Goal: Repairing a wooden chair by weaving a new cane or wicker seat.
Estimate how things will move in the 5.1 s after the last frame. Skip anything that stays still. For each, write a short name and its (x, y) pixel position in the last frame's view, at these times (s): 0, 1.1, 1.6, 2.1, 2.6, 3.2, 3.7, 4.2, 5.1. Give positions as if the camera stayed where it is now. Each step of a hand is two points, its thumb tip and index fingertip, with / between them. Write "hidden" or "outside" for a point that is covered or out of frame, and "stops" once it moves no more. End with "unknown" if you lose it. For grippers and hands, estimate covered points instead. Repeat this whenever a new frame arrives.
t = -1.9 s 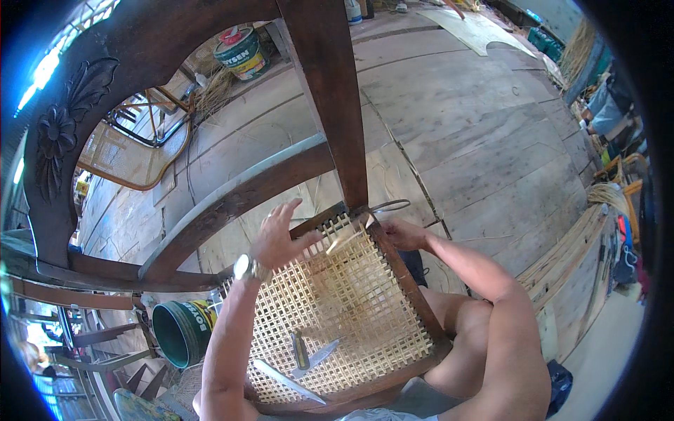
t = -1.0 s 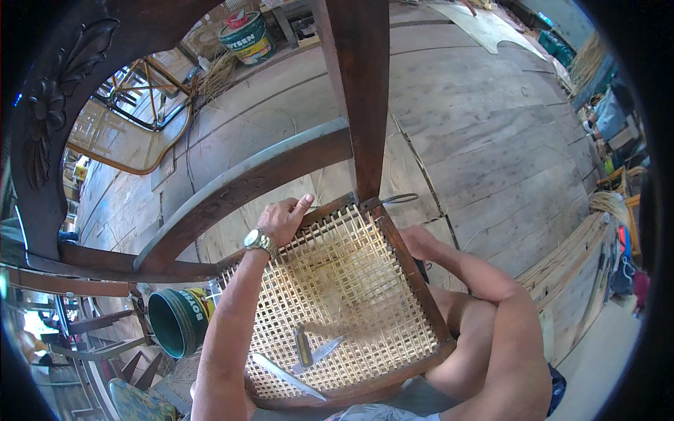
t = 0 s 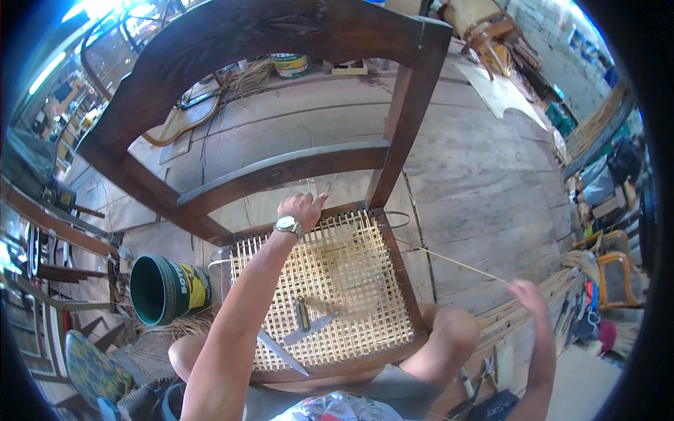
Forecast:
long thin cane strand: (463, 264) (511, 288) (474, 271) (406, 232) (407, 267) (407, 264) (412, 273) (413, 274) (420, 288)
left hand: (329, 196)/(315, 204) (462, 292)/(466, 272) (474, 286)/(469, 292) (389, 238)/(383, 234) (322, 185)/(309, 196) stops
right hand: (516, 290)/(517, 294) (536, 291)/(538, 292) (506, 248)/(505, 245) (427, 239)/(424, 240) (380, 231)/(371, 226) (385, 232)/(375, 230) stops

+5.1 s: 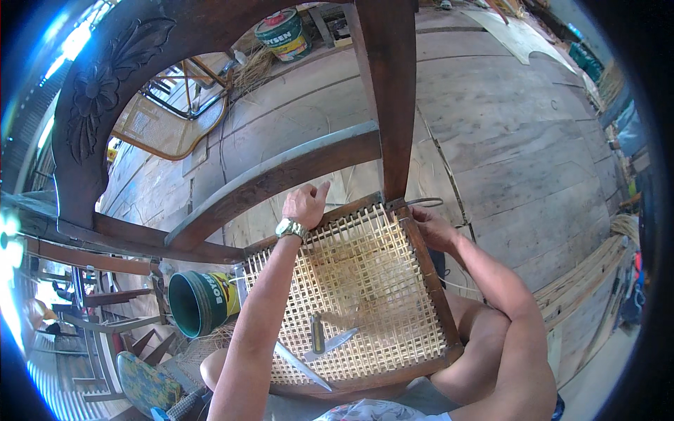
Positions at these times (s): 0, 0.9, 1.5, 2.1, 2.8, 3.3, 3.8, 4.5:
long thin cane strand: (453, 284) (398, 210) (316, 243) (370, 220) (239, 267) (220, 320) (165, 299) (258, 323)
blue sponge: hidden hidden hidden hidden hidden hidden (239, 414) (219, 403)
left hand: (327, 184)/(315, 197) (395, 210)/(384, 210) (122, 318)/(122, 316) (339, 246)/(327, 247) (207, 292)/(203, 299) (207, 291)/(207, 296) (123, 347)/(123, 345) (218, 400)/(213, 394)
right hand: (403, 218)/(398, 221) (399, 220)/(395, 220) (415, 219)/(418, 217) (423, 225)/(423, 228) (432, 330)/(424, 310) (531, 411)/(536, 406) (553, 312)/(557, 297) (439, 333)/(441, 314)

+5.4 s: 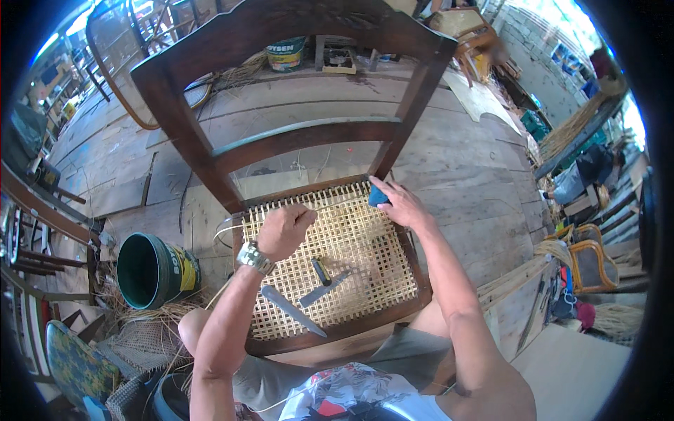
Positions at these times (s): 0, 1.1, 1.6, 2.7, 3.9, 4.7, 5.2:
long thin cane strand: (342, 202) (281, 119) (153, 297) (216, 260) (277, 213) (381, 214) (331, 237)
blue sponge: (377, 195) (507, 41) (533, 236) (375, 181) (362, 286) stops
left hand: (314, 214)/(308, 220) (144, 198)/(159, 223) (61, 355)/(70, 344) (197, 290)/(193, 283) (231, 239)/(226, 243) (378, 227)/(373, 226) (324, 242)/(322, 243)
right hand: (378, 203)/(376, 173) (486, 12)/(477, 8) (535, 234)/(530, 234) (378, 182)/(381, 174) (351, 205)/(353, 176) (398, 228)/(393, 209) (368, 241)/(365, 235)

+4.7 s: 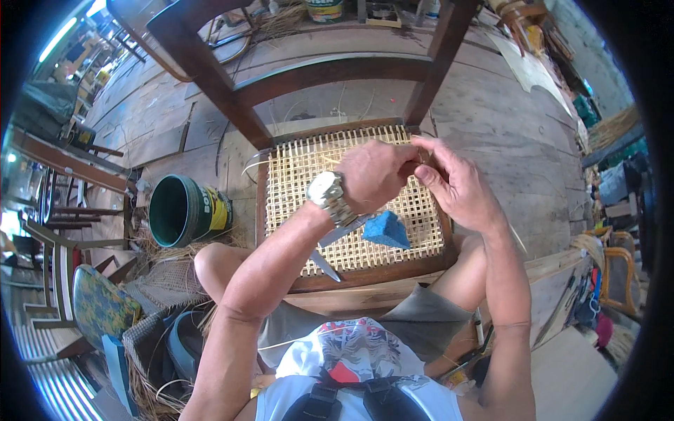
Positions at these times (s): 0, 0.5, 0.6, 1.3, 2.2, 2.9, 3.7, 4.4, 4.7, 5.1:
long thin cane strand: (419, 162) (374, 177) (369, 174) (418, 151) (404, 130) (398, 130) (424, 128) (414, 141) (410, 141) (398, 131)
short flat metal blade: (342, 230) (342, 230) (342, 230) hidden (393, 142) (398, 141) (399, 141) (401, 142) hidden hidden
left hand: (408, 167)/(403, 166) (349, 177)/(349, 179) (352, 177)/(351, 178) (321, 246)/(316, 241) (381, 144)/(373, 144) (393, 142)/(385, 143) (394, 140)/(383, 139) (398, 146)/(386, 142) (401, 146)/(387, 141) (388, 133)/(369, 137)
right hand: (426, 166)/(423, 147) (398, 183)/(396, 178) (392, 181)/(391, 177) (436, 145)/(432, 143) (411, 135)/(418, 138) (405, 135)/(414, 137) (432, 132)/(434, 134) (428, 143)/(427, 142) (419, 145)/(419, 145) (401, 128)/(399, 119)

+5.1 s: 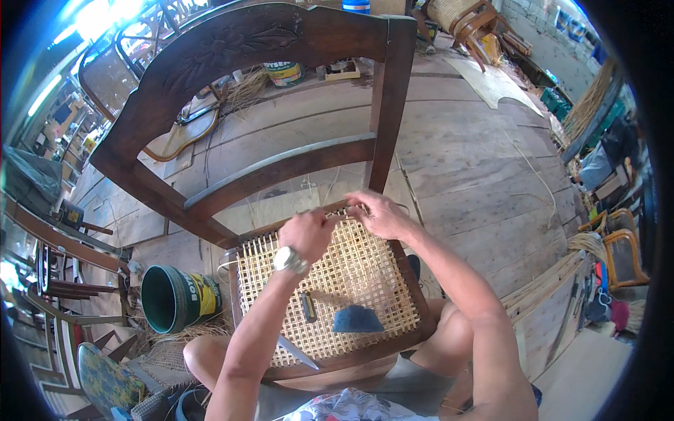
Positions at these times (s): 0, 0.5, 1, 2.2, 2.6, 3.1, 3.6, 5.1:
long thin cane strand: (350, 212) (352, 210) (352, 212) (354, 213) (367, 210) (370, 211) (355, 211) (337, 208)
left hand: (338, 219)/(322, 224) (337, 221)/(333, 220) (345, 222)/(337, 223) (350, 224)/(339, 226) (352, 217)/(342, 219) (353, 217)/(342, 218) (340, 219)/(327, 218) (337, 225)/(329, 230)
right hand: (351, 209)/(349, 199) (359, 212)/(363, 208) (357, 209)/(367, 210) (359, 209)/(371, 210) (375, 210)/(379, 209) (379, 212)/(382, 211) (361, 218)/(362, 214) (351, 211)/(360, 212)

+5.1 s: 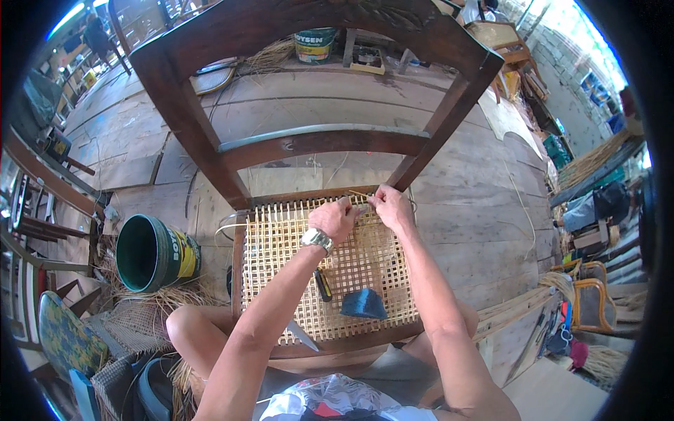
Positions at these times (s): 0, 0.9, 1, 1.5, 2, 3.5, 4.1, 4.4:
long thin cane strand: (358, 193) (367, 191) (367, 191) (384, 207) (385, 208) (404, 216) (344, 205) (332, 206)
short flat metal blade: (360, 209) hidden hidden hidden (368, 207) (288, 220) (322, 202) (292, 183)
left hand: (359, 209)/(347, 212) (366, 206)/(355, 204) (365, 204)/(354, 202) (367, 211)/(353, 208) (362, 212)/(352, 206) (294, 229)/(277, 226) (314, 211)/(309, 204) (288, 188)/(277, 195)
right hand: (370, 199)/(379, 202) (374, 197)/(387, 202) (375, 198)/(385, 203) (394, 205)/(395, 204) (397, 208)/(397, 208) (405, 209)/(410, 197) (352, 210)/(345, 202) (343, 205)/(350, 203)

